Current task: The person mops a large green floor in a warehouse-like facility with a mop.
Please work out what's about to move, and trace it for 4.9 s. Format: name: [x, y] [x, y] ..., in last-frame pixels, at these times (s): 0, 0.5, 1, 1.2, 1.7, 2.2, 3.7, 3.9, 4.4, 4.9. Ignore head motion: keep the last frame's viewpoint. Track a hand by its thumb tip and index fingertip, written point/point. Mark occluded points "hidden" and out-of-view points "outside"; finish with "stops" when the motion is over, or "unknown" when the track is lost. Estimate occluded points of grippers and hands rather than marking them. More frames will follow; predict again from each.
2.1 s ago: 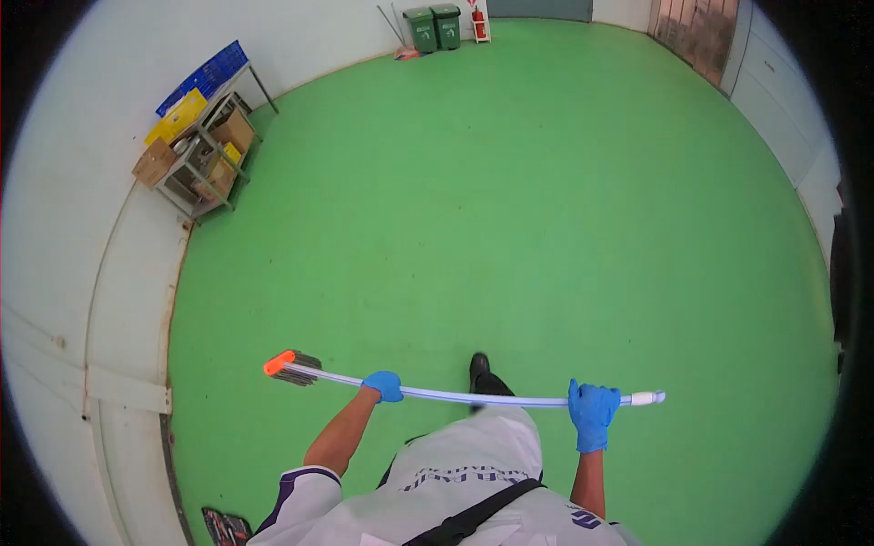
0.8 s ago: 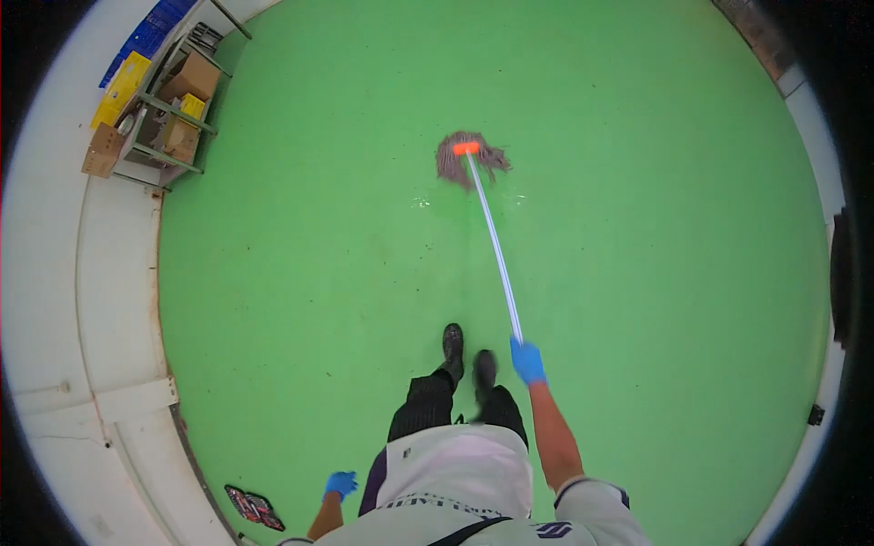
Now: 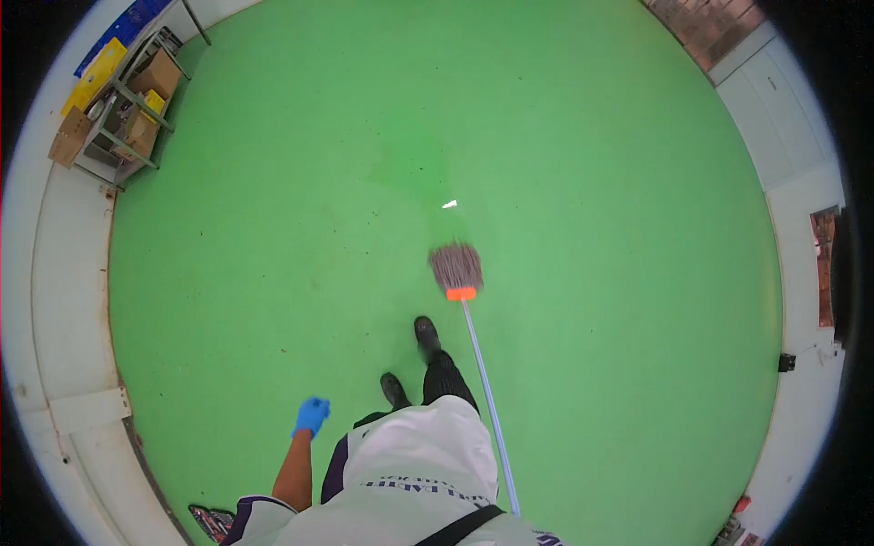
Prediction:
string mop with orange clamp and light blue handle: [483, 375] [475, 194] [454, 280] [453, 375] [404, 257] [339, 230] [401, 489] [416, 504] [376, 516] [457, 545]
left hand: [327, 402]/[326, 409] [317, 424]/[319, 429] [320, 461]/[324, 464] [315, 466]/[316, 469] [272, 437]/[276, 442] [246, 446]/[252, 449] outside outside outside outside
right hand: [514, 518]/[516, 530] [483, 268]/[485, 286] [484, 396]/[494, 395] [508, 506]/[508, 510] [446, 372]/[452, 362] [368, 309]/[386, 318] outside outside outside outside

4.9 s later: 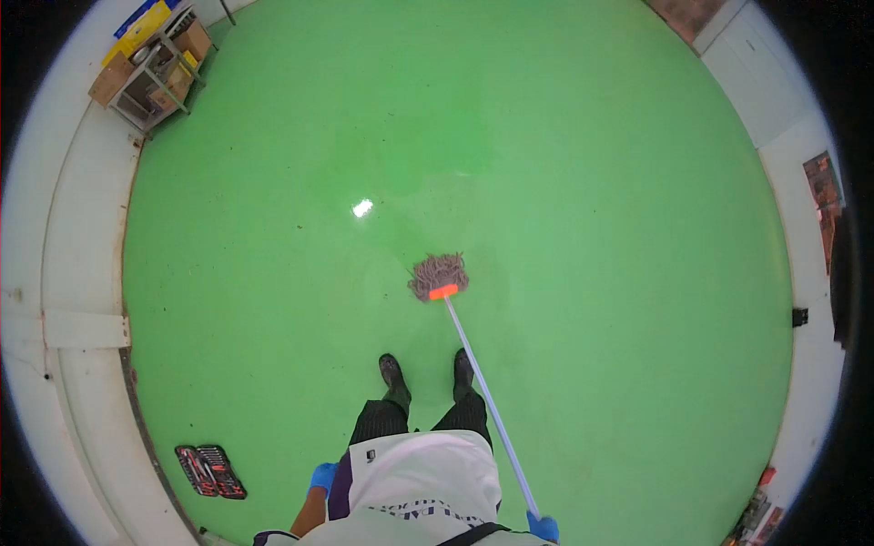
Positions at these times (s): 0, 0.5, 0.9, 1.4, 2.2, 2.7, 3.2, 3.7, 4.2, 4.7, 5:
string mop with orange clamp and light blue handle: [485, 389] [480, 218] [523, 387] [513, 272] [543, 422] [540, 264] [577, 277] [579, 469] [626, 448] [596, 530] [601, 507]
left hand: [339, 464]/[337, 465] [361, 473]/[361, 474] [390, 475]/[391, 477] [396, 454]/[397, 458] [411, 481]/[407, 482] [428, 445]/[427, 448] [443, 440]/[441, 443] [455, 512]/[452, 514] [503, 541]/[499, 540] outside outside
right hand: [529, 514]/[539, 528] [517, 292]/[526, 301] [562, 498]/[570, 502] [544, 371]/[551, 380] [579, 535]/[583, 540] [563, 362]/[569, 370] [603, 372]/[606, 377] outside [615, 502]/[618, 498] outside outside

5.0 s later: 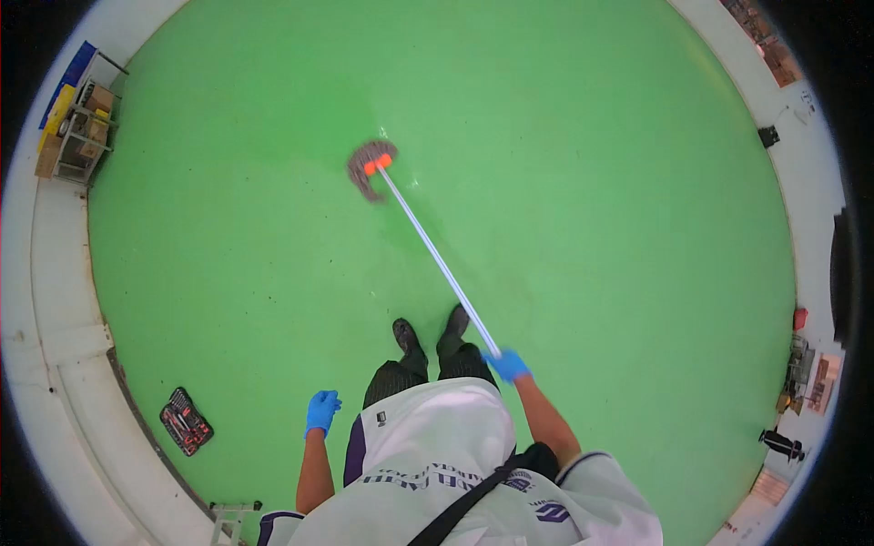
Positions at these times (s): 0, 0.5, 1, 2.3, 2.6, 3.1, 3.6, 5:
string mop with orange clamp and light blue handle: [433, 250] [467, 279] [515, 321] [399, 264] [248, 181] [202, 167] [459, 373] [561, 478]
left hand: [333, 391]/[335, 394] [374, 439]/[375, 441] [397, 421]/[395, 426] [300, 381]/[305, 389] [247, 364]/[253, 368] [227, 362]/[234, 365] [311, 396]/[312, 398] [462, 512]/[459, 511]
right hand: [484, 355]/[497, 364] [537, 375]/[546, 372] [621, 415]/[626, 415] [510, 346]/[526, 346] [304, 231]/[320, 227] [240, 190]/[257, 191] [519, 505]/[532, 507] outside

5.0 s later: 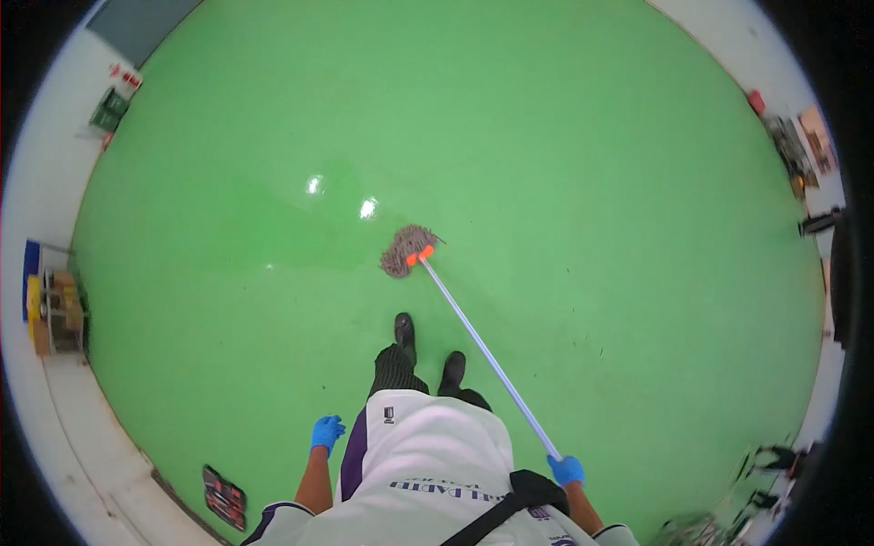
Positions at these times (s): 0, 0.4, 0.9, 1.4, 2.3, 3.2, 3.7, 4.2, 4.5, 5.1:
string mop with orange clamp and light blue handle: [482, 347] [414, 185] [539, 240] [440, 168] [344, 176] [419, 225] [461, 245] [563, 195] [465, 278] [460, 286]
left hand: [338, 416]/[341, 420] [371, 412]/[375, 416] [398, 337]/[403, 343] [494, 374]/[497, 376] [557, 344]/[559, 343] [514, 344]/[521, 344] [572, 352]/[574, 350] [608, 346]/[601, 346] [584, 388]/[585, 386] [553, 397]/[556, 394]
right hand: [546, 455]/[559, 465] [476, 243]/[492, 254] [668, 286]/[675, 285] [555, 182]/[569, 184] [428, 163]/[442, 161] [533, 187]/[537, 178] [567, 208]/[572, 201] [651, 141]/[653, 140] [556, 248]/[557, 238] [574, 262]/[582, 253]

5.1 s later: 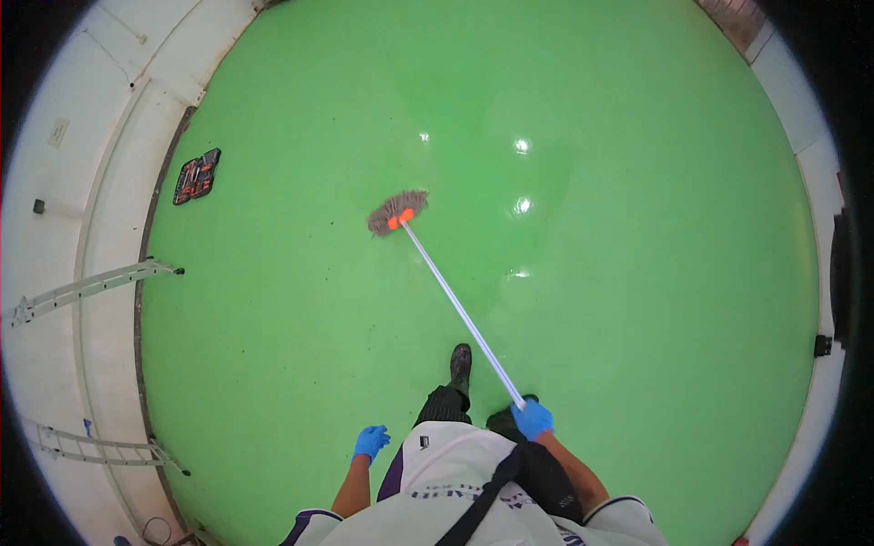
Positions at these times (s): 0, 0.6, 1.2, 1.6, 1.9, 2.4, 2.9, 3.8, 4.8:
string mop with orange clamp and light blue handle: [457, 304] [443, 298] [599, 409] [652, 421] [676, 355] [658, 390] [718, 291] [733, 198] [723, 136]
left hand: [382, 429]/[386, 431] [372, 445]/[376, 446] [430, 442]/[429, 444] [498, 460]/[491, 456] [516, 423]/[510, 426] [571, 381]/[565, 386] [644, 371]/[635, 376] [678, 309]/[672, 313] [712, 212]/[705, 211]
right hand: [518, 408]/[531, 413] [501, 393]/[514, 398] [623, 498]/[625, 508] [621, 510]/[615, 520] [640, 437]/[634, 446] [678, 501]/[679, 505] [732, 358]/[730, 366] [743, 249]/[741, 258] [748, 177]/[750, 189]

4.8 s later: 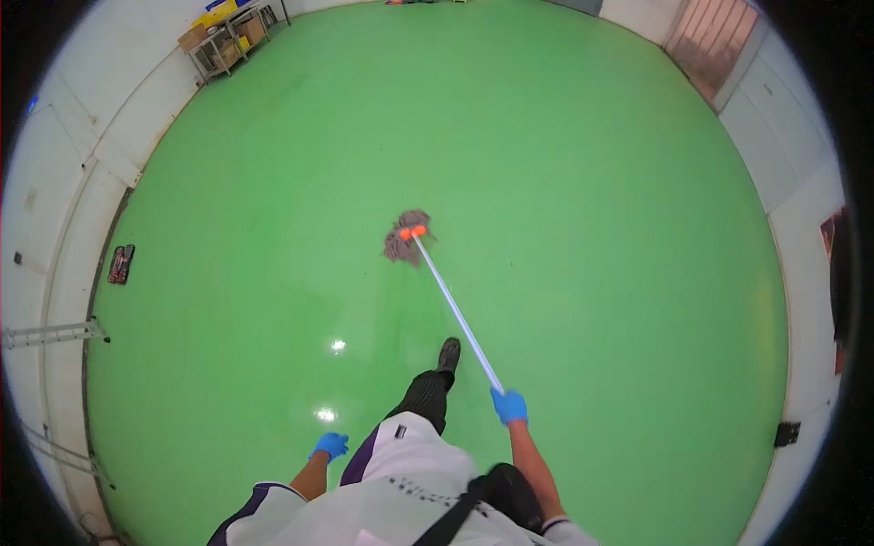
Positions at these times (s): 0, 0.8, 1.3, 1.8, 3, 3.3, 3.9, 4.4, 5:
string mop with orange clamp and light blue handle: [456, 310] [487, 228] [515, 205] [487, 144] [504, 82] [505, 48] [484, 41] [498, 13] [491, 28]
left hand: [351, 446]/[346, 440] [396, 350]/[393, 357] [435, 246]/[435, 256] [489, 173]/[481, 173] [502, 106]/[504, 112] [507, 68]/[506, 74] [485, 59]/[486, 63] [505, 29]/[505, 32] [488, 53]/[488, 56]
right hand: [493, 388]/[506, 402] [566, 292]/[580, 307] [609, 276]/[615, 281] [556, 179]/[564, 181] [527, 39]/[523, 39] [524, 14]/[519, 13] [505, 9]/[502, 9] outside outside/[501, 2]

